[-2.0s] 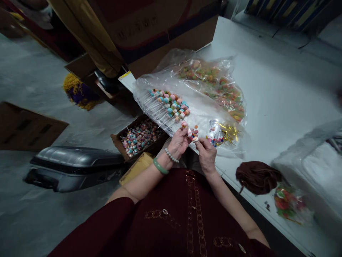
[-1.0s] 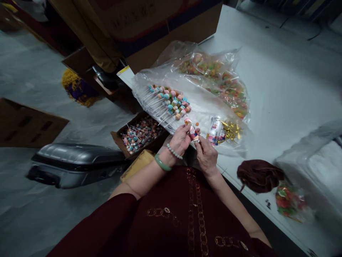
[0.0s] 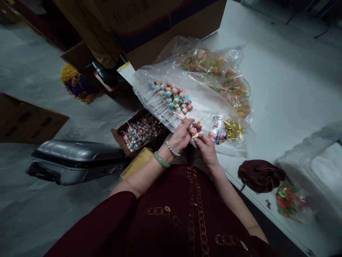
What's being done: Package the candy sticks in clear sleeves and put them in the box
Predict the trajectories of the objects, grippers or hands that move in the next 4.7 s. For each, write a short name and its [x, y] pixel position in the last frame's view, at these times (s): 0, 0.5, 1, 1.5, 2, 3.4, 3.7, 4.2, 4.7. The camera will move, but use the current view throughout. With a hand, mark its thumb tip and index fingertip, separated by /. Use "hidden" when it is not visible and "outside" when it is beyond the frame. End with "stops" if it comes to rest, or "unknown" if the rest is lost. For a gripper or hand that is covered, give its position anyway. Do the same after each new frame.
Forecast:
pastel candy stick in clear printed sleeve: [191, 128] [193, 130] [194, 130] [193, 126] [197, 132] [201, 148] [203, 147] [195, 141] [194, 144]
left hand: [193, 118]/[193, 121] [194, 121]/[198, 124] [197, 121]/[199, 126] [201, 124]/[202, 127] [207, 142]/[203, 139] [212, 165]/[209, 159] [214, 165]/[210, 166] [199, 156]/[197, 159] [197, 156]/[196, 155]
right hand: [195, 138]/[194, 139] [199, 136]/[199, 144] [198, 136]/[197, 143] [196, 136]/[199, 140] [203, 141]/[199, 147] [207, 162]/[205, 166] [207, 159]/[206, 163] [198, 162]/[197, 162] [197, 163]/[198, 166]

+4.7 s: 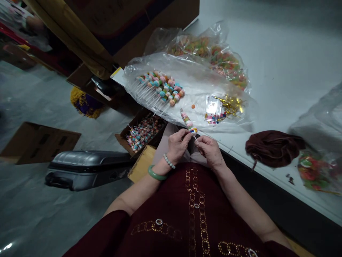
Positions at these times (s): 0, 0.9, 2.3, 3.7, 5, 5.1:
pastel candy stick in clear printed sleeve: [189, 123] [185, 130] [188, 128] stops
left hand: [194, 136]/[193, 135] [187, 126]/[189, 129] [192, 136]/[191, 137] [192, 137]/[187, 140] stops

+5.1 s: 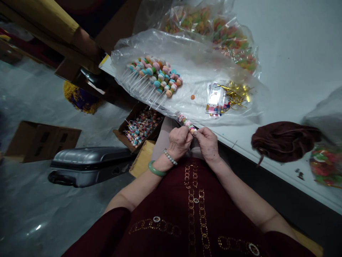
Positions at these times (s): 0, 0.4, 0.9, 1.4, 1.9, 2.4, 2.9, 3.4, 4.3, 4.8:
pastel candy stick in clear printed sleeve: [187, 123] [185, 125] [189, 121] [184, 121] [184, 121] [184, 121] [183, 120] [186, 112] stops
left hand: [190, 132]/[188, 137] [192, 134]/[191, 140] [184, 122]/[183, 121] [191, 122]/[187, 117] [194, 120]/[190, 121] [195, 121]/[191, 122] [193, 120]/[193, 121] [194, 127]/[192, 127] [189, 129]/[191, 131] [187, 126]/[187, 128]
right hand: [194, 131]/[196, 136] [195, 133]/[196, 137] [197, 127]/[200, 131] [191, 131]/[191, 133] [193, 126]/[194, 131] [195, 127]/[196, 134] [195, 129]/[194, 133] [194, 125]/[196, 135] [193, 130]/[190, 133] [187, 136]/[188, 141]

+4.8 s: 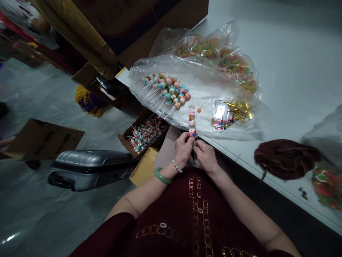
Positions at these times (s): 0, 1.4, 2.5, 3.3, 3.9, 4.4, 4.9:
pastel candy stick in clear printed sleeve: [192, 124] [188, 129] [187, 128] [193, 128] [192, 129] [190, 127] [187, 133]
left hand: [193, 137]/[194, 138] [197, 142]/[197, 146] [196, 139]/[196, 141] [197, 137]/[193, 141] [201, 144]/[200, 141] [200, 139]/[200, 140] [187, 128]/[189, 130]
right hand: [194, 147]/[193, 152] [199, 139]/[200, 145] [197, 141]/[197, 143] [197, 142]/[195, 147] [198, 139]/[198, 142] [199, 139]/[197, 138] [197, 142]/[193, 138]

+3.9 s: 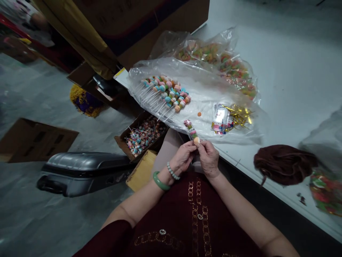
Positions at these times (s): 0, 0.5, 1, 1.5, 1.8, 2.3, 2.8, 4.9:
pastel candy stick in clear printed sleeve: [192, 133] [191, 132] [187, 137] [187, 137] [188, 137] [189, 138] [194, 140] [193, 140]
left hand: [201, 148]/[200, 145] [201, 143]/[200, 144] [187, 132]/[189, 134] [185, 132]/[187, 133] [188, 134]/[189, 134] [190, 134]/[191, 135] [199, 144]/[197, 140] [207, 161]/[207, 159]
right hand: [198, 144]/[198, 147] [199, 143]/[197, 142] [198, 147]/[193, 143] [195, 149]/[195, 143] [196, 146]/[196, 141] [194, 147]/[191, 143] [198, 148]/[193, 148] [202, 152]/[202, 152]

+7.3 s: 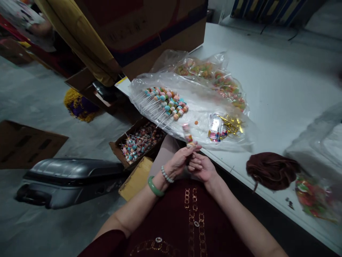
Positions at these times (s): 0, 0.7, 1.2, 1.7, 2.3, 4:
pastel candy stick in clear printed sleeve: [189, 137] [183, 141] [196, 142] [189, 137] [195, 138] [198, 177]
left hand: [196, 147]/[199, 147] [193, 147]/[196, 147] [198, 152]/[196, 159] [187, 143]/[184, 151] [192, 146]/[189, 152] [189, 164]/[184, 167]
right hand: [191, 150]/[193, 157] [190, 151]/[190, 154] [195, 150]/[197, 145] [226, 134]/[225, 134] [240, 132]/[241, 133] [188, 168]/[189, 170]

